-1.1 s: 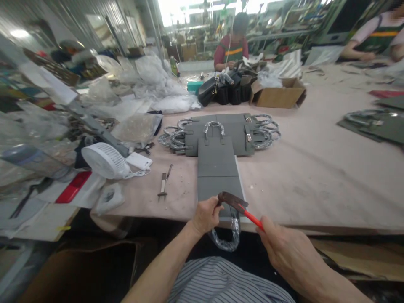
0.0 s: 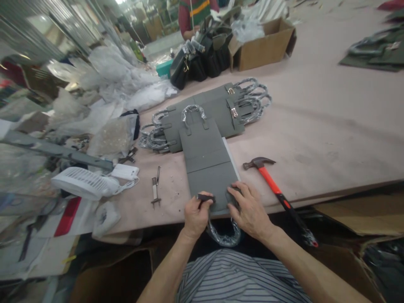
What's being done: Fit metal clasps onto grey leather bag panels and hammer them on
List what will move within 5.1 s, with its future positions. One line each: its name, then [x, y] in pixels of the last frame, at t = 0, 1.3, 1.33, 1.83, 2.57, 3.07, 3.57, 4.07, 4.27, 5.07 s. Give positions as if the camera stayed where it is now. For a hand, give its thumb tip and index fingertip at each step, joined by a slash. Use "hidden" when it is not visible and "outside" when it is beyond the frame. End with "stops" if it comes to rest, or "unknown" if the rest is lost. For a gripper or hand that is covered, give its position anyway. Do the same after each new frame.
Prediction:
red-handled claw hammer: [278, 193] [278, 193] [278, 193] [278, 193] [275, 192] [274, 201] [262, 214] [271, 181] [274, 184] [274, 184]
flat metal chisel punch: [205, 198] [209, 197] [209, 197] [212, 198] [217, 196] [217, 194] [218, 196] [216, 196] [215, 196] [170, 187]
left hand: [209, 199]/[212, 197] [213, 198]/[216, 196] [213, 197]/[216, 196] [215, 198]/[218, 197] [217, 198]/[220, 197] [218, 198]/[220, 197] [218, 199]/[221, 197] [218, 199]/[220, 197] [219, 200]/[221, 197] [174, 192]/[174, 192]
right hand: [232, 203]/[227, 190] [231, 203]/[227, 189] [231, 203]/[227, 189] [231, 203]/[227, 190] [273, 196]/[277, 197] [263, 209]/[277, 219] [263, 220]/[282, 229] [269, 182]/[269, 181] [248, 191]/[240, 182] [240, 194]/[234, 193]

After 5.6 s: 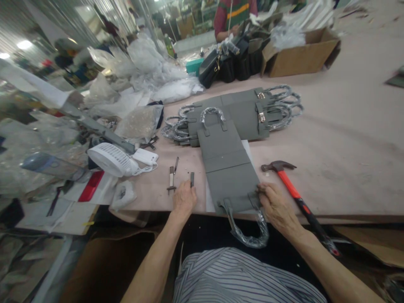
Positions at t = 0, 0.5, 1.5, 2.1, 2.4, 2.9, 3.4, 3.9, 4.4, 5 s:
two-pronged metal punch: [172, 179] [172, 179] [172, 179] [172, 179] [172, 171] [177, 170] [241, 184] [252, 197] [252, 197] [258, 194]
left hand: [192, 188]/[191, 184] [256, 255]/[256, 239] [237, 238]/[242, 237] [196, 185]/[190, 184] [180, 178]/[176, 177] [185, 174]/[179, 175] [247, 188]/[244, 186] [256, 198]/[256, 198] [255, 198]/[257, 197] [257, 196]/[261, 195]
right hand: [261, 193]/[256, 192] [265, 194]/[259, 192] [260, 202]/[253, 198] [258, 201]/[252, 196] [257, 200]/[251, 195] [262, 206]/[261, 193] [266, 208]/[262, 198] [270, 209]/[267, 200] stops

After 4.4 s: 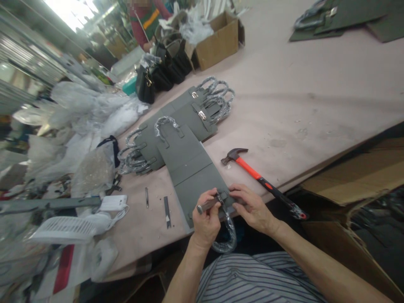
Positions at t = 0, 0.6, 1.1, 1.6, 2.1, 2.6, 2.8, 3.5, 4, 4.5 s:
red-handled claw hammer: [259, 178] [259, 178] [258, 178] [258, 182] [279, 203] [289, 206] [284, 176] [255, 173] stops
two-pronged metal punch: [209, 205] [215, 197] [214, 200] [216, 199] [215, 199] [213, 204] [215, 201] [207, 196] [139, 214] [140, 214]
left hand: [215, 202]/[216, 201] [218, 198]/[220, 195] [219, 199]/[220, 197] [221, 200]/[224, 193] [221, 199]/[225, 194] [222, 200]/[225, 196] [222, 199]/[226, 195] [213, 194]/[214, 191] [152, 209]/[154, 212] unknown
right hand: [236, 203]/[229, 197] [236, 203]/[229, 196] [259, 184]/[254, 179] [256, 189]/[260, 189] [280, 215]/[297, 221] [284, 225]/[305, 225] [278, 188]/[294, 197] [233, 204]/[218, 192] [233, 204]/[223, 185] [232, 203]/[225, 188]

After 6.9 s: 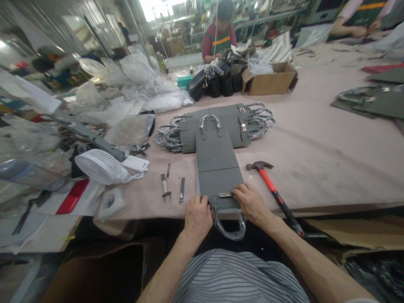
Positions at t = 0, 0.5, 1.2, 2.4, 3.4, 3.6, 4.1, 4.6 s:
thin metal hole punch: [169, 171] [169, 171] [169, 171] [169, 167] [217, 194] stops
left hand: [206, 206]/[208, 202] [205, 205]/[209, 202] [186, 190]/[181, 192] [171, 177]/[171, 176] [224, 197]/[223, 197] [222, 196]/[222, 195] stops
right hand: [237, 195]/[231, 196] [242, 192]/[236, 192] [246, 200]/[241, 203] [241, 201]/[237, 205] stops

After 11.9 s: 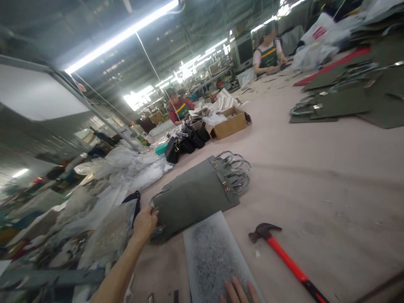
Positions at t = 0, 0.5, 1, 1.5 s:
grey leather bag panel with handles: [192, 198] outside outside [205, 265]

